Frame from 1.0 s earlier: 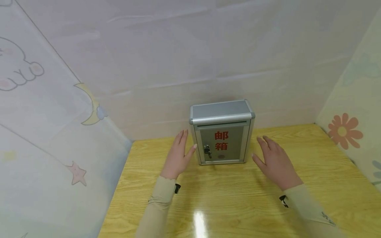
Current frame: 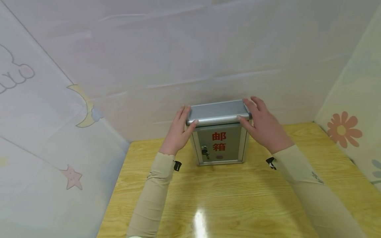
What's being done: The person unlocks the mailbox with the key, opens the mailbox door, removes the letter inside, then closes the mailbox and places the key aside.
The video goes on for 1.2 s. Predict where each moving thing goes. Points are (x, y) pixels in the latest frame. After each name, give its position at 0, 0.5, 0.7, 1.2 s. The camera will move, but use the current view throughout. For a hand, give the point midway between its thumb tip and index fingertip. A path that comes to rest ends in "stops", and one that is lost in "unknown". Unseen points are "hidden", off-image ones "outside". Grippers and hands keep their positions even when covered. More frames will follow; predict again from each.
right hand: (246, 109) (242, 114) (242, 114) (244, 118)

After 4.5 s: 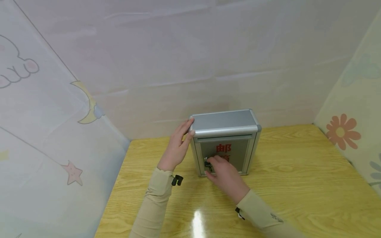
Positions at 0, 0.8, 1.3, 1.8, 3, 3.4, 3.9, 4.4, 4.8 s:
bunch of small keys: (208, 165) (208, 164) (207, 164) (207, 164) (209, 170) (212, 175) (217, 182) (221, 184) (220, 184)
right hand: (210, 168) (208, 166) (208, 164) (207, 164) (210, 173) (213, 178) (219, 185) (224, 187) (225, 185)

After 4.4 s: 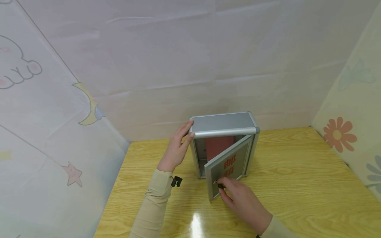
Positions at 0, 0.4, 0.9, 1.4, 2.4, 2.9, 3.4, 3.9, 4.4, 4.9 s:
right hand: (223, 188) (224, 186) (218, 162) (217, 163) (237, 177) (251, 181) (265, 182) (281, 175) (293, 167) (301, 163)

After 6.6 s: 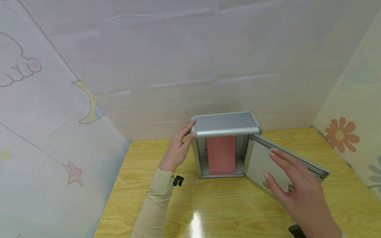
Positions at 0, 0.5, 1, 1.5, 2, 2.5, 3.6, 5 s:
pink envelope: (221, 155) (221, 155) (221, 155) (221, 155) (221, 155) (221, 155) (213, 155) (216, 157)
right hand: (273, 166) (255, 169) (241, 170) (234, 163) (231, 157) (232, 155) (230, 151) (230, 156)

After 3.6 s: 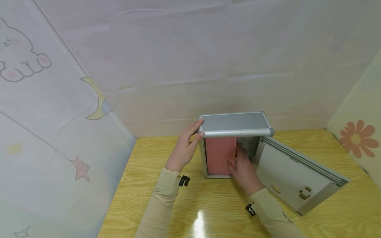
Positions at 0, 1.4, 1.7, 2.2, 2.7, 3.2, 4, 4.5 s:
pink envelope: (221, 156) (224, 158) (230, 159) (236, 169) (239, 195) (248, 212) (244, 211) (241, 207)
right hand: (238, 153) (238, 157) (244, 159) (254, 176) (250, 199) (240, 220) (238, 223) (236, 216)

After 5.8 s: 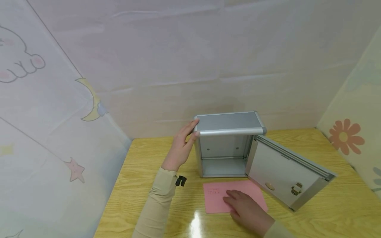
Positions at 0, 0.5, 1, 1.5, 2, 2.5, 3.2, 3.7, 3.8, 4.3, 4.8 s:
right hand: (231, 207) (234, 204) (250, 185) (293, 174) (294, 177) (289, 183) (282, 188) (273, 191) (271, 192) (260, 191) (251, 189)

